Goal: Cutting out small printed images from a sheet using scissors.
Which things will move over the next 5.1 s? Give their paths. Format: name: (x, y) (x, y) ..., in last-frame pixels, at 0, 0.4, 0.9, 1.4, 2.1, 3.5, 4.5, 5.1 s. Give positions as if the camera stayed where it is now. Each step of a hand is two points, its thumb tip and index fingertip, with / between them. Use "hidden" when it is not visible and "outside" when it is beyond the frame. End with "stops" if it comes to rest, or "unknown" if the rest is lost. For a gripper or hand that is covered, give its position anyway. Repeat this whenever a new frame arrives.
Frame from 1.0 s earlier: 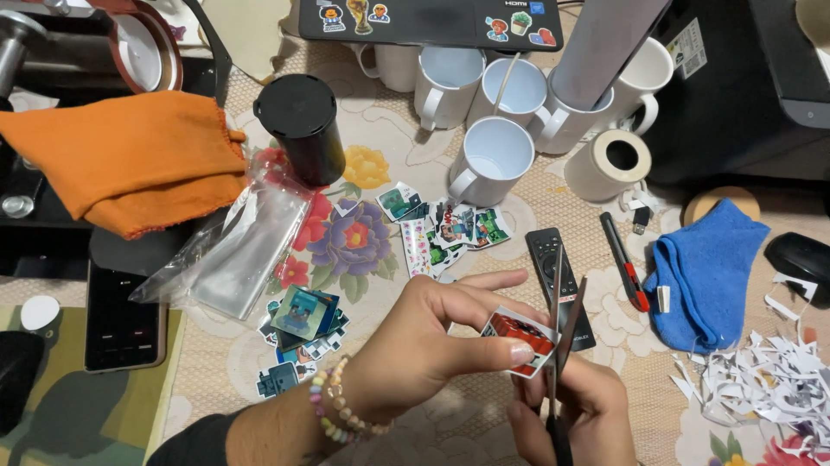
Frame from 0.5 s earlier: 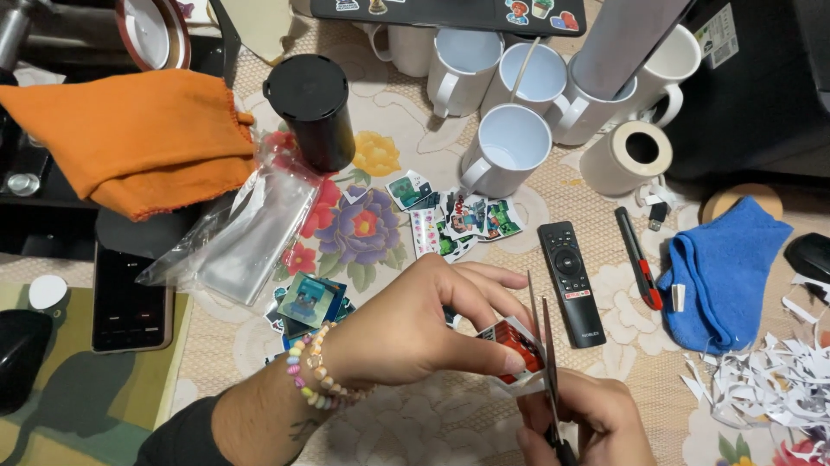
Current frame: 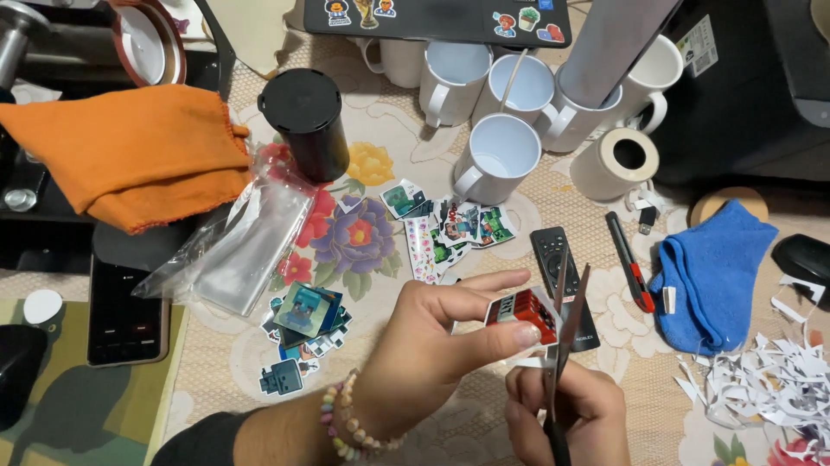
black-handled scissors: (555, 369) (546, 365) (544, 365) (541, 361) (542, 359) (542, 380) (545, 362) (550, 365)
red TNT block sticker: (523, 320) (515, 321) (509, 319) (511, 317) (513, 322) (508, 354) (521, 333) (524, 342)
left hand: (531, 337)/(539, 329) (527, 330)/(529, 336) (525, 327)/(526, 340) (524, 327)/(525, 330) (528, 333)/(522, 336) (520, 373)/(518, 368) (529, 327)/(529, 330) (532, 340)/(536, 336)
right hand: (502, 399)/(545, 416) (495, 394)/(532, 407) (493, 394)/(529, 404) (492, 392)/(535, 408) (493, 387)/(535, 403) (505, 414)/(499, 388) (498, 387)/(511, 385) (502, 387)/(511, 382)

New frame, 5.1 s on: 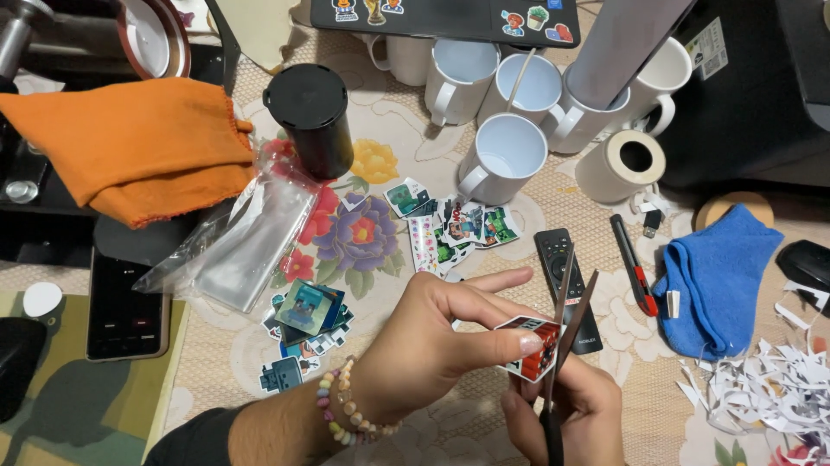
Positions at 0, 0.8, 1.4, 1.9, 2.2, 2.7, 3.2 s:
black-handled scissors: (552, 369) (560, 368) (572, 386) (562, 390) (624, 389) (512, 320) (505, 297)
red TNT block sticker: (529, 347) (535, 358) (535, 370) (526, 379) (528, 365) (307, 317) hidden
left hand: (537, 345)/(541, 341) (544, 355)/(549, 351) (544, 373)/(530, 384) (537, 388)/(529, 391) (536, 367)/(532, 358) (322, 319)/(297, 318) (319, 306)/(308, 313)
right hand: (504, 390)/(513, 385) (507, 384)/(500, 341) (531, 418)/(528, 405) (544, 450)/(566, 450) (567, 422)/(610, 438) (494, 339)/(496, 312) (501, 320)/(499, 325)

